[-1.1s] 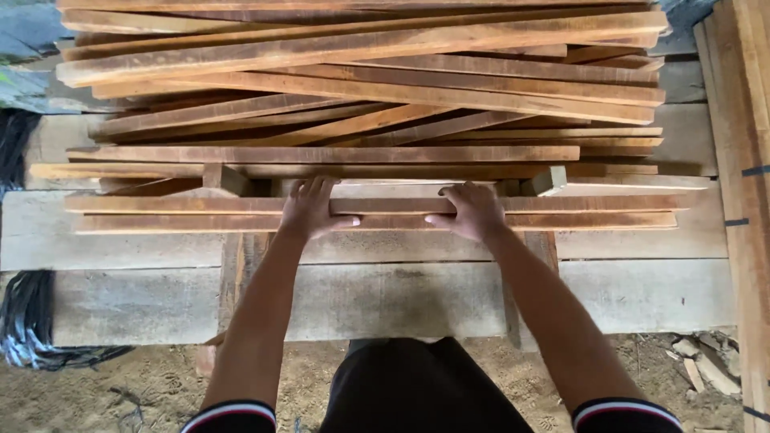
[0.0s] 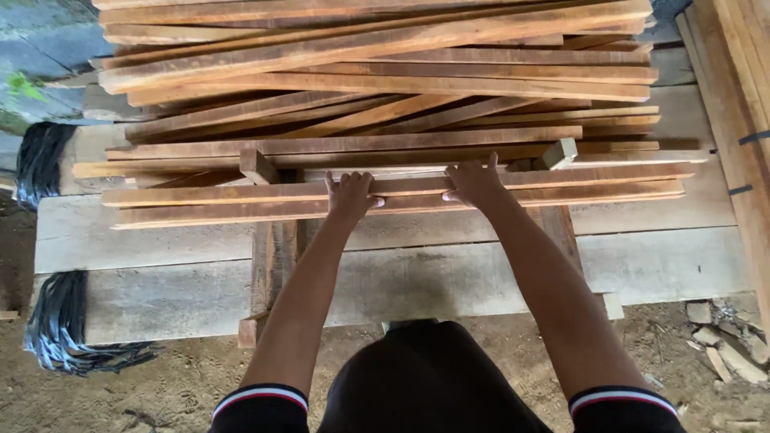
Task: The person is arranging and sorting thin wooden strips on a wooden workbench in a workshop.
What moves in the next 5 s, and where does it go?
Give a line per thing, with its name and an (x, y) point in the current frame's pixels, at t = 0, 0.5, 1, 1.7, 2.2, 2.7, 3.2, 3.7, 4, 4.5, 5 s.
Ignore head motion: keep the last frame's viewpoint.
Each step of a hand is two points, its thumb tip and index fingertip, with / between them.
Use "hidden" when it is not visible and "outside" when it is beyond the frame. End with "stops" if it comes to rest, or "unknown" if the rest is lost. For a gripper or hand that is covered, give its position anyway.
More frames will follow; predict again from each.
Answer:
long light-orange wooden strip: (391, 84) (391, 84) (391, 84) (391, 84) (391, 84) (391, 84) (391, 87) (388, 107) (370, 102) (399, 119) (417, 167)
left hand: (376, 203)/(369, 184) (381, 202)/(371, 184) (383, 198)/(374, 179) (381, 193)/(373, 182) (371, 167)/(368, 164) (328, 100)/(326, 90) (338, 105)/(328, 71) (331, 117)/(322, 95) (331, 112)/(314, 87) (314, 142)/(297, 119) (336, 181)/(317, 165)
right hand: (449, 197)/(450, 173) (447, 198)/(449, 175) (441, 190)/(446, 174) (434, 181)/(452, 185) (448, 162)/(459, 169) (471, 99)/(479, 73) (451, 107)/(470, 80) (461, 117)/(465, 94) (468, 112)/(474, 88) (493, 122)/(502, 91) (502, 165)/(511, 149)

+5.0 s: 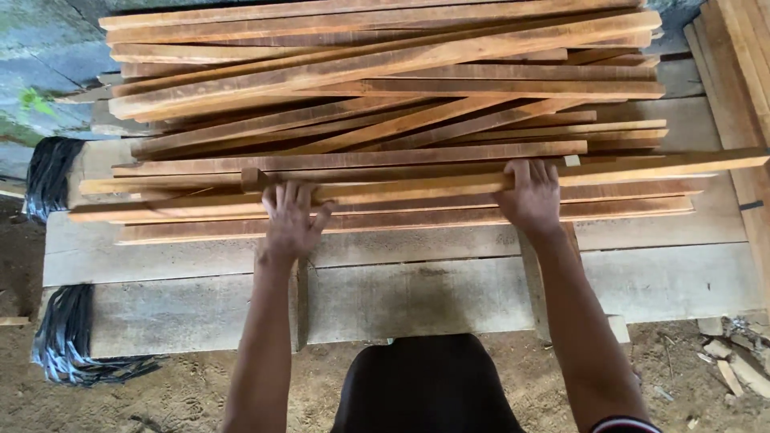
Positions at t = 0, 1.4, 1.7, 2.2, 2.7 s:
long light-orange wooden strip: (415, 189) (401, 218) (401, 217) (404, 218) (400, 222)
left hand: (333, 205)/(316, 188) (317, 233)/(321, 216) (324, 233)/(325, 206) (341, 235)/(328, 197) (337, 232)/(322, 202)
right hand: (501, 187)/(509, 171) (486, 219)/(490, 208) (479, 221)/(487, 204) (473, 227)/(480, 186) (471, 223)/(479, 188)

